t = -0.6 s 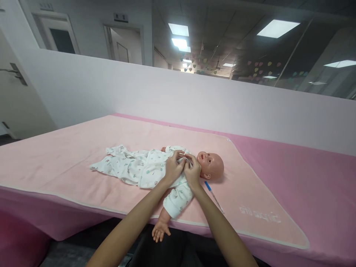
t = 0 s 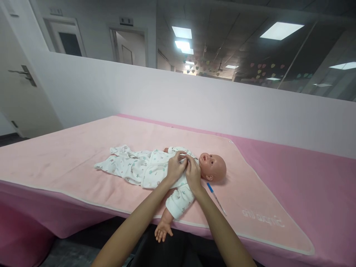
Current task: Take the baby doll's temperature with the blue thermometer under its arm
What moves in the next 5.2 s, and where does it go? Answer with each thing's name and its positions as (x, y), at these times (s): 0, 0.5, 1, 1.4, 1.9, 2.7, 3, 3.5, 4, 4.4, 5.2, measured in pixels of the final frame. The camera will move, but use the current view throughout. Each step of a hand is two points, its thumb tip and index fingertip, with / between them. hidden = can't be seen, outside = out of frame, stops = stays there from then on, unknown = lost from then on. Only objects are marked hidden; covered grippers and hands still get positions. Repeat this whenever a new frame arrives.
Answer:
left hand: (186, 159)/(187, 153) (187, 161)/(189, 157) (187, 161)/(190, 157) (187, 161)/(189, 158) (187, 162)/(189, 159) (178, 160)/(178, 162) (173, 165)/(175, 165) (176, 165)/(176, 165) (175, 162)/(176, 164) (175, 165)/(177, 166) (167, 165)/(167, 167)
right hand: (190, 162)/(185, 156) (190, 162)/(185, 157) (190, 163)/(186, 158) (189, 163)/(186, 158) (188, 165)/(186, 160) (189, 163)/(186, 159) (190, 163)/(186, 160) (182, 167)/(178, 164) (179, 165)/(178, 165) (179, 166)/(178, 168) (182, 166)/(180, 168)

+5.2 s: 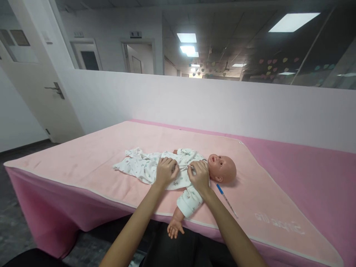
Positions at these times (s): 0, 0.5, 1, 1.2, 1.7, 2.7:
left hand: (177, 165)/(177, 167) (173, 167)/(173, 168) (173, 168)/(175, 166) (173, 167)/(174, 166) (170, 165)/(172, 164) (168, 165)/(171, 164)

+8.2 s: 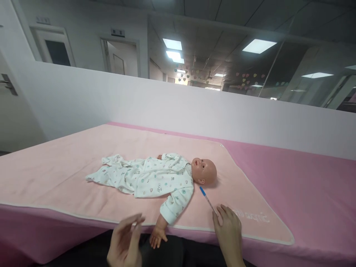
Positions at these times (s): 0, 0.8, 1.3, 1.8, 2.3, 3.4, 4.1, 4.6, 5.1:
blue-capped thermometer: (210, 203) (199, 174) hidden hidden hidden hidden hidden hidden hidden
right hand: (215, 211)/(216, 209) (207, 175)/(205, 174) (184, 159)/(180, 160) (184, 165)/(178, 161) (182, 167)/(177, 168) (207, 158)/(204, 160) (211, 160)/(208, 159) stops

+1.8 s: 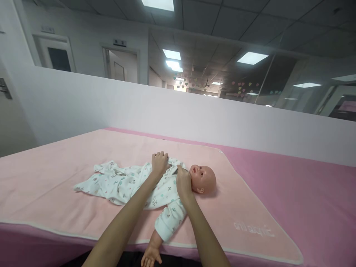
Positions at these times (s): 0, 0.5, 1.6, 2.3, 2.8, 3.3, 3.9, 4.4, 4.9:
right hand: (182, 173)/(176, 168) (180, 174)/(174, 175) (206, 165)/(203, 167) (210, 166)/(207, 166) (208, 167)/(205, 168) (209, 167)/(205, 167) (211, 167)/(208, 166) (214, 168)/(212, 166) (224, 169)/(221, 165)

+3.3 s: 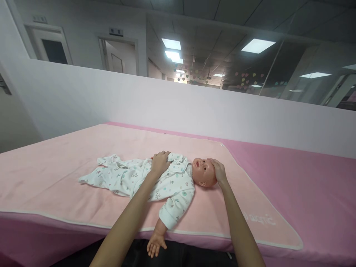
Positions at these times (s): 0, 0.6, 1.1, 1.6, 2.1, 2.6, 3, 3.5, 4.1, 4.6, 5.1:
right hand: (211, 160)/(207, 160) (213, 160)/(210, 159) (216, 160)/(214, 159) (227, 161)/(223, 158) (215, 160)/(209, 164) (213, 160)/(211, 160) (214, 160)/(211, 160) (212, 160)/(209, 161) (220, 161)/(213, 163) (218, 159)/(212, 162) unknown

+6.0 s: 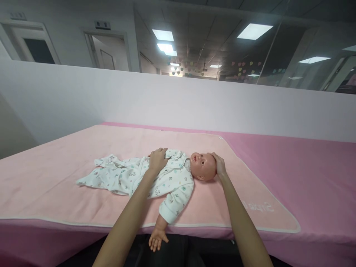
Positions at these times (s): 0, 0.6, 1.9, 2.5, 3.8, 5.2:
blue-capped thermometer: hidden hidden hidden hidden (185, 147) (205, 194)
left hand: (167, 157)/(168, 151) (167, 157)/(168, 151) (167, 157)/(168, 150) (179, 159)/(180, 152) (177, 158)/(178, 155) (182, 161)/(184, 160)
right hand: (212, 153)/(208, 154) (217, 152)/(215, 149) (220, 153)/(217, 151) (211, 153)/(207, 156) (203, 149)/(199, 153) (205, 183)/(205, 179)

